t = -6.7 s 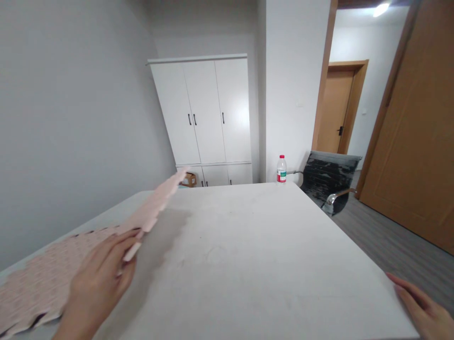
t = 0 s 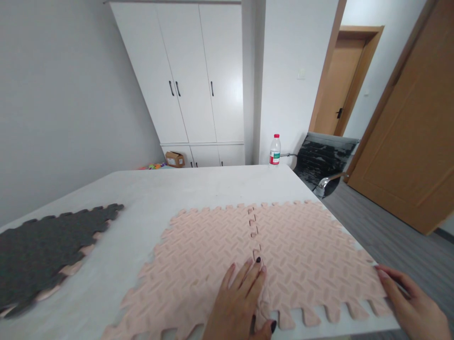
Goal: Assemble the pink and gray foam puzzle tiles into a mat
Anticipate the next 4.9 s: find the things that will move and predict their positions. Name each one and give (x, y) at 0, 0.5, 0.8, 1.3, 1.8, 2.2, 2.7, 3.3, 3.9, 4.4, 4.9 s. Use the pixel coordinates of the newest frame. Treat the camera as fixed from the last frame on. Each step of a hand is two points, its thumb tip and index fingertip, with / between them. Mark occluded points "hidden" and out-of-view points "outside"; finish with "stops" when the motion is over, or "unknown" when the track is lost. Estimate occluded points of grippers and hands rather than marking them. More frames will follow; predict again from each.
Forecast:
pink foam puzzle tile: (202, 263) (203, 263) (205, 262) (212, 263) (212, 263) (213, 262) (211, 258) (210, 258) (209, 256) stops
left hand: (266, 325)/(267, 273) (274, 335)/(267, 273) outside/(268, 274) (244, 241)/(235, 211) (254, 233)/(249, 211) (256, 227)/(251, 210) (255, 221)/(252, 208) (259, 251)/(248, 211) (262, 264)/(249, 222) (268, 279)/(254, 227) (264, 298)/(258, 241)
right hand: (381, 275)/(380, 275) (380, 275)/(380, 275) (378, 276)/(376, 273) (352, 238)/(348, 236) (343, 241)/(338, 230) (343, 241)/(338, 230) (344, 241)/(338, 232) (344, 241)/(338, 231) (343, 240)/(337, 229) (344, 240)/(338, 229) (347, 242)/(340, 232)

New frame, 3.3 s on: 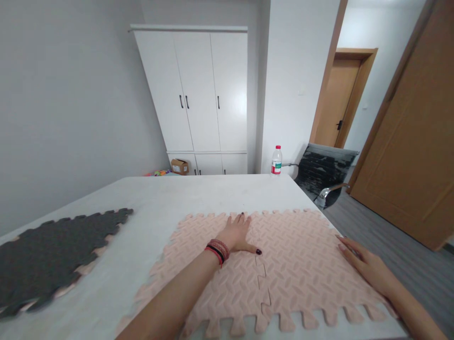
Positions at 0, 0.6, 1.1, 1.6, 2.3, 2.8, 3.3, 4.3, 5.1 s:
gray foam puzzle tile: (54, 251) (54, 251) (54, 251) (54, 251) hidden hidden (185, 150) (277, 195) (276, 195)
left hand: (261, 256)/(251, 218) (264, 268)/(252, 228) (270, 283)/(257, 234) (266, 299)/(261, 247) unknown
right hand: (343, 249)/(338, 239) (342, 248)/(337, 238) (343, 248)/(337, 238) (345, 250)/(339, 240) (345, 252)/(340, 242) (344, 257)/(340, 243) (340, 216)/(328, 213) (305, 196)/(304, 192) (300, 199)/(299, 195)

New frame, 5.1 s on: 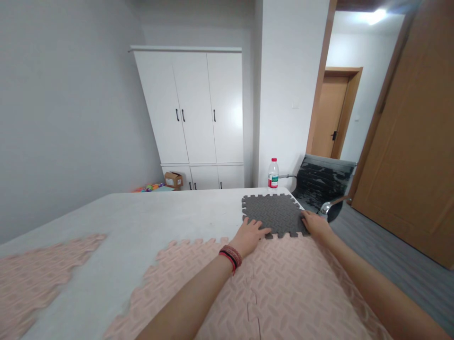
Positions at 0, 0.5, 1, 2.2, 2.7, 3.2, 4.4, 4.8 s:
pink foam puzzle tile: (34, 278) (34, 278) (34, 278) hidden hidden hidden (213, 217) (213, 217)
left hand: (261, 236)/(269, 230) (262, 238)/(273, 234) (272, 249)/(272, 238) unknown
right hand: (300, 219)/(299, 214) (280, 231)/(284, 217) (295, 215)/(289, 213) (298, 228)/(297, 220) (301, 224)/(298, 218) (267, 194)/(253, 201) (240, 229)/(241, 223) (238, 233)/(241, 224)

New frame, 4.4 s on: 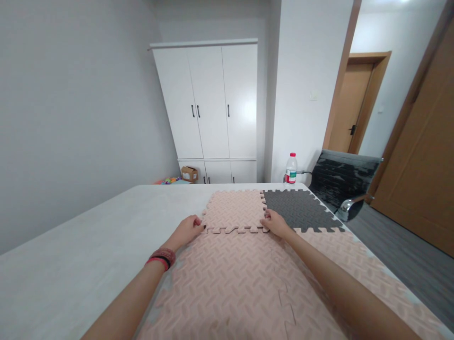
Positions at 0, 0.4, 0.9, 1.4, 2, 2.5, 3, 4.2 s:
left hand: (204, 224)/(200, 226) (206, 227)/(201, 227) (219, 230)/(218, 222) (233, 239)/(234, 228) (248, 228)/(246, 224) (269, 223)/(269, 213) (267, 207)/(266, 200) (268, 197)/(266, 192)
right hand: (263, 221)/(264, 215) (262, 224)/(263, 216) (265, 226)/(264, 218) (267, 228)/(263, 218) (302, 206)/(298, 200) (323, 218)/(324, 211) stops

